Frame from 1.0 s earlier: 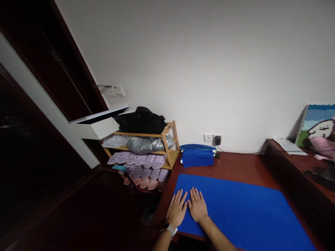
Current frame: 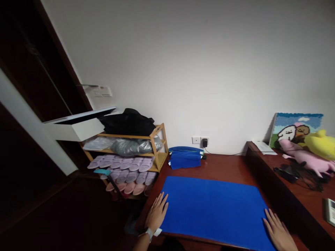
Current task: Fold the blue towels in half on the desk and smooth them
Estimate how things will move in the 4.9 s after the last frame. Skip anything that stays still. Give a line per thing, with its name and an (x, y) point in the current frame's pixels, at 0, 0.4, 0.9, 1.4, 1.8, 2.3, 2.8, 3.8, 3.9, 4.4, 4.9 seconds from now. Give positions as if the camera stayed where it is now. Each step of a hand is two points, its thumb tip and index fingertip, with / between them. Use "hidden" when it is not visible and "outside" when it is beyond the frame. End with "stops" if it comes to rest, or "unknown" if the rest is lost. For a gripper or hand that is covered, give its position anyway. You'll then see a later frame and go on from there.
left hand: (167, 203)/(168, 193) (167, 204)/(168, 194) (167, 205)/(167, 194) (167, 203)/(167, 193) (172, 182)/(173, 176) stops
right hand: (265, 222)/(264, 211) (239, 210)/(239, 199) (182, 190)/(184, 182) (248, 196)/(250, 189) (249, 198)/(249, 189) (220, 187)/(221, 179) (221, 188)/(222, 180) (207, 185)/(209, 177) (190, 187)/(192, 178) (240, 192)/(243, 185) (250, 194)/(253, 186)

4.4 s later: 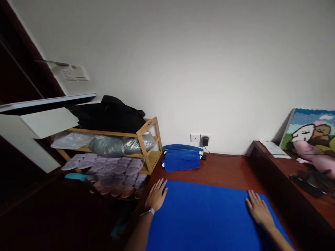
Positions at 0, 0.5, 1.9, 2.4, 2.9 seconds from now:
right hand: (246, 201)/(248, 192) (257, 203)/(259, 193) (254, 199)/(261, 193) (250, 195)/(254, 189) (175, 198)/(180, 186)

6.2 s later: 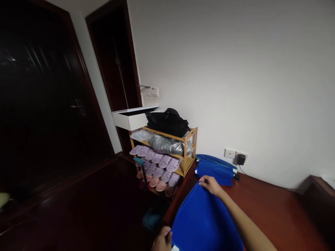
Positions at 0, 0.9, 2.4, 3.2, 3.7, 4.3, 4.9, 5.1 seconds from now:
blue towel: (204, 223) outside (236, 238) stops
right hand: (199, 183)/(200, 183) outside (240, 231)/(235, 223) outside (264, 237)/(265, 224) (257, 222)/(261, 214) stops

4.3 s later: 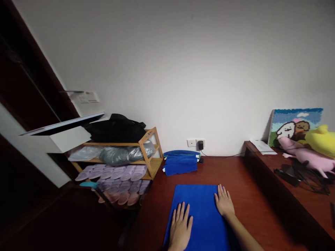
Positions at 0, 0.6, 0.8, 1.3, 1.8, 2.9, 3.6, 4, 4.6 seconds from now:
left hand: (191, 216)/(191, 202) (203, 195)/(203, 186) (188, 191)/(186, 183) (197, 196)/(196, 185) (200, 207)/(198, 195) (201, 234)/(196, 214) (226, 248)/(225, 225) (211, 248)/(208, 225) (177, 231)/(171, 216)
right hand: (215, 193)/(219, 185) (216, 194)/(219, 186) (216, 195)/(219, 186) (216, 197)/(220, 188) (217, 203)/(221, 193) (222, 222)/(224, 209) (226, 246)/(224, 228) (224, 243)/(225, 226) (224, 230)/(226, 215)

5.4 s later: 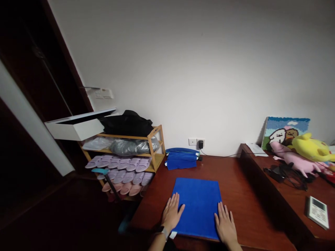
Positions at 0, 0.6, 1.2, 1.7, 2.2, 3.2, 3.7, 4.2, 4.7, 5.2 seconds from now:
left hand: (184, 206)/(180, 194) (182, 202)/(178, 190) (191, 198)/(187, 189) (180, 197)/(176, 187) (196, 193)/(194, 181) (182, 188)/(179, 181) (184, 184)/(181, 178) (200, 187)/(198, 180) (179, 182)/(179, 177) (179, 183)/(178, 177)
right hand: (215, 216)/(218, 205) (213, 200)/(216, 192) (214, 201)/(217, 192) (213, 191)/(216, 185) (212, 191)/(215, 184) stops

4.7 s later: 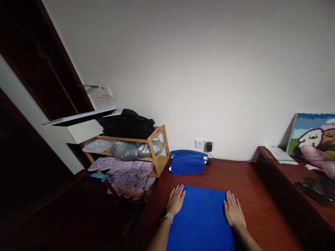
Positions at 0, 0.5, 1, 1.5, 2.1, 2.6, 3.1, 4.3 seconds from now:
left hand: (185, 191)/(184, 185) (185, 192)/(184, 184) (182, 190)/(180, 182) (215, 205)/(215, 194) (188, 194)/(185, 185) (188, 193)/(183, 184) (225, 206)/(224, 194) unknown

